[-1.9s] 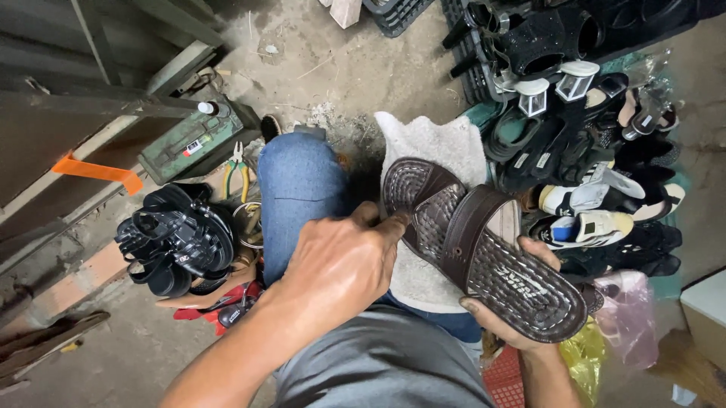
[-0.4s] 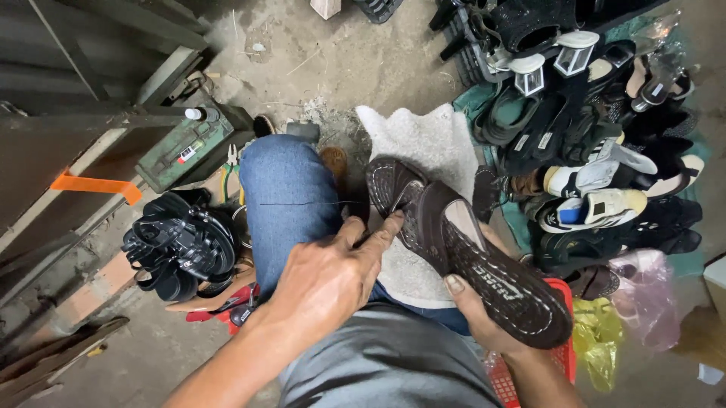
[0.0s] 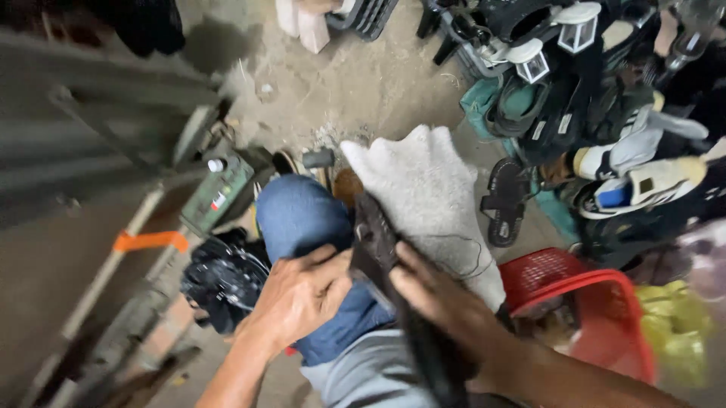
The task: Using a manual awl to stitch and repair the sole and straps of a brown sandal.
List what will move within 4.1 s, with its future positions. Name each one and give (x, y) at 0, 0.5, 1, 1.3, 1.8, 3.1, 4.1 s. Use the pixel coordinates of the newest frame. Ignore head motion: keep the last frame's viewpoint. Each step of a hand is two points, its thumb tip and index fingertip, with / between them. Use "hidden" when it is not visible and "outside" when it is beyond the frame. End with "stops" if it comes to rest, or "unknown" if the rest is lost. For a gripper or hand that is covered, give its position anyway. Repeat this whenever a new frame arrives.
brown sandal: (403, 300) (386, 291) (371, 297) (368, 296) (374, 299) (369, 284) (370, 281)
stitching awl: hidden hidden hidden (334, 262) (342, 245) (276, 292) (303, 263)
thin black thread: (454, 247) (454, 247) (454, 247) (428, 242) (387, 235) (316, 265) (325, 243)
left hand: (343, 275)/(359, 253) (348, 293)/(362, 265) (340, 286)/(332, 267) (338, 274)/(337, 263) (347, 252)/(339, 259) (299, 290)/(280, 302) (308, 258)/(295, 287)
right hand: (415, 337)/(400, 275) (417, 348)/(394, 289) (410, 326)/(379, 294) (396, 252)/(389, 230) (400, 253)/(389, 235) (409, 247)/(359, 216) (330, 241)/(330, 228)

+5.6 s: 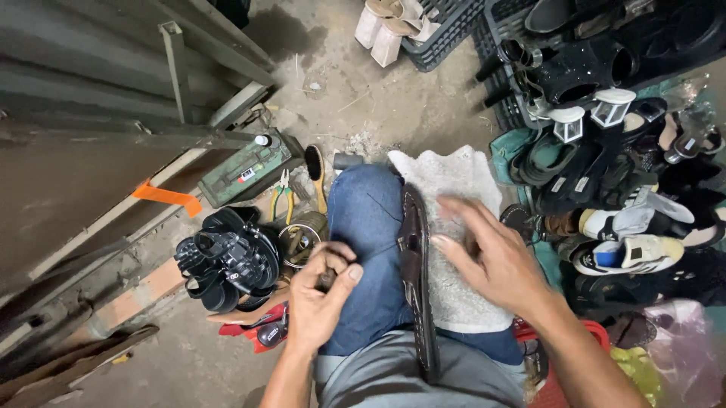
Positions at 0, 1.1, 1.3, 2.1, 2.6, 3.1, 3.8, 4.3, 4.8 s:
brown sandal: (416, 278) (416, 278) (412, 276) (450, 275) (449, 280) (454, 282) (418, 269) (413, 269) (401, 267)
stitching awl: (326, 278) (381, 271) (370, 268) (421, 263) (431, 276) (432, 252) (321, 279) (313, 254) (307, 234)
thin black thread: (380, 249) (386, 207) (386, 207) hidden hidden hidden (372, 253) (477, 240) (480, 277)
left hand: (358, 276)/(346, 286) (378, 279)/(387, 260) (381, 271)/(381, 269) (410, 262)/(407, 255) (415, 272)/(419, 236) (420, 242)/(423, 224) (354, 277)/(350, 287) (360, 241)/(358, 268) (324, 245)/(317, 227)
right hand: (434, 247)/(437, 201) (458, 328)/(447, 303) (440, 342)/(410, 319) (436, 324)/(476, 297) (433, 329)/(476, 298) (437, 333)/(483, 302) (430, 314)/(426, 292) (631, 250)/(619, 269) (409, 305)/(388, 300)

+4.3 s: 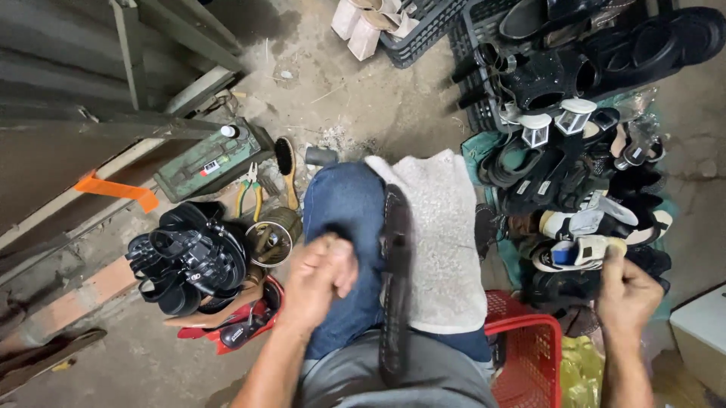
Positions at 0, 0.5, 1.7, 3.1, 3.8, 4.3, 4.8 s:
brown sandal: (395, 278) (382, 275) (482, 262) (483, 264) (473, 309) (462, 312) (455, 314)
stitching awl: (290, 259) (284, 236) (401, 263) (415, 252) hidden hidden hidden
thin black thread: (454, 246) (464, 283) stops
left hand: (341, 246)/(337, 274) (302, 248)/(294, 228) (389, 291)/(399, 265) (401, 277)/(413, 267) (368, 285)/(362, 286) (367, 283)/(359, 286) (368, 285)/(360, 293)
right hand: (595, 263)/(584, 280) (387, 312)/(367, 308) (499, 296)/(508, 269) (487, 287)/(483, 274) (428, 349)/(439, 290) (419, 350)/(435, 290) (422, 350)/(431, 292)

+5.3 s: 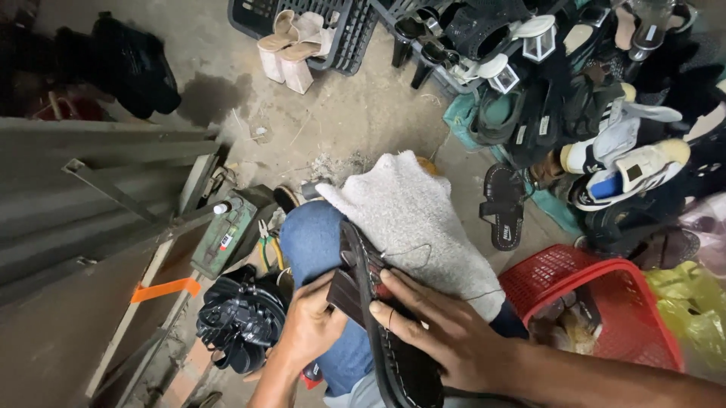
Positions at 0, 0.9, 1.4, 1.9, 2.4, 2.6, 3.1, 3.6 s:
brown sandal: (381, 312) (374, 326) (379, 328) (380, 333) (379, 327) (379, 326) (373, 324) (361, 286)
thin black thread: (413, 254) (421, 328) (406, 312) (415, 323) hidden hidden hidden hidden
left hand: (353, 303)/(352, 298) (350, 303)/(339, 293) (349, 294)/(343, 291) (348, 299)/(342, 294) (347, 296)/(338, 302) (346, 295)/(338, 302) (334, 314)/(330, 305) (341, 300)/(340, 307)
right hand: (407, 354)/(376, 309) (434, 322)/(426, 325) (401, 282)/(381, 259) (403, 284)/(344, 263) (388, 294)/(342, 261) (388, 292)/(340, 260) (402, 286)/(347, 257) (404, 271)/(351, 244)

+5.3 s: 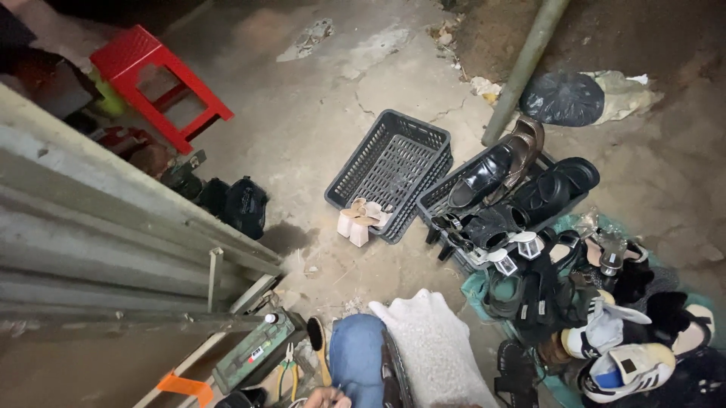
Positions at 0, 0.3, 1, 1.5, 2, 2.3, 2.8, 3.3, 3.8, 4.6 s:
brown sandal: (394, 374) (394, 374) (394, 374) (407, 398) (410, 396) (406, 392) (399, 381) (427, 376) (435, 360) (441, 363)
stitching awl: hidden hidden (351, 378) (353, 378) (358, 375) (347, 374) (350, 376) (364, 376) (398, 390) (393, 368)
thin black thread: hidden hidden (368, 362) (363, 357) (369, 353) (361, 355) (360, 348) hidden hidden hidden
left hand: (347, 396)/(337, 399) (344, 387)/(345, 385) (354, 385)/(353, 389) (357, 383)/(355, 387) (359, 384)/(356, 389) (355, 380)/(351, 377) (351, 392)/(345, 384) (373, 377)/(380, 378) (406, 394)/(397, 405) (396, 372)/(388, 347)
right hand: (392, 378)/(385, 354) (456, 405)/(450, 401) (443, 383)/(440, 385) (373, 363)/(373, 349) (380, 351)/(378, 342) (370, 342)/(367, 335) (404, 367)/(394, 335) outside/(455, 382) (489, 406)/(468, 362) (497, 400)/outside

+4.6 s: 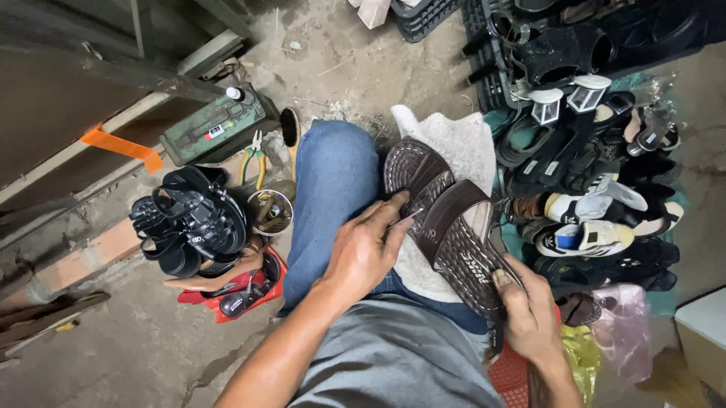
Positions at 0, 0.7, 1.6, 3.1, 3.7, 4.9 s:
brown sandal: (450, 229) (454, 227) (378, 227) (440, 233) (479, 231) (485, 223)
stitching awl: (403, 220) (382, 220) (301, 223) (416, 207) (354, 202) (421, 227)
left hand: (405, 226)/(403, 196) (403, 228)/(404, 231) (322, 222)/(310, 245) (433, 213)/(425, 236) (372, 224)/(366, 199) (411, 257)/(426, 221)
right hand: (501, 280)/(487, 286) (505, 281)/(496, 287) (569, 218)/(584, 214) (441, 336)/(460, 271) (521, 270)/(493, 269) (534, 258)/(527, 240)

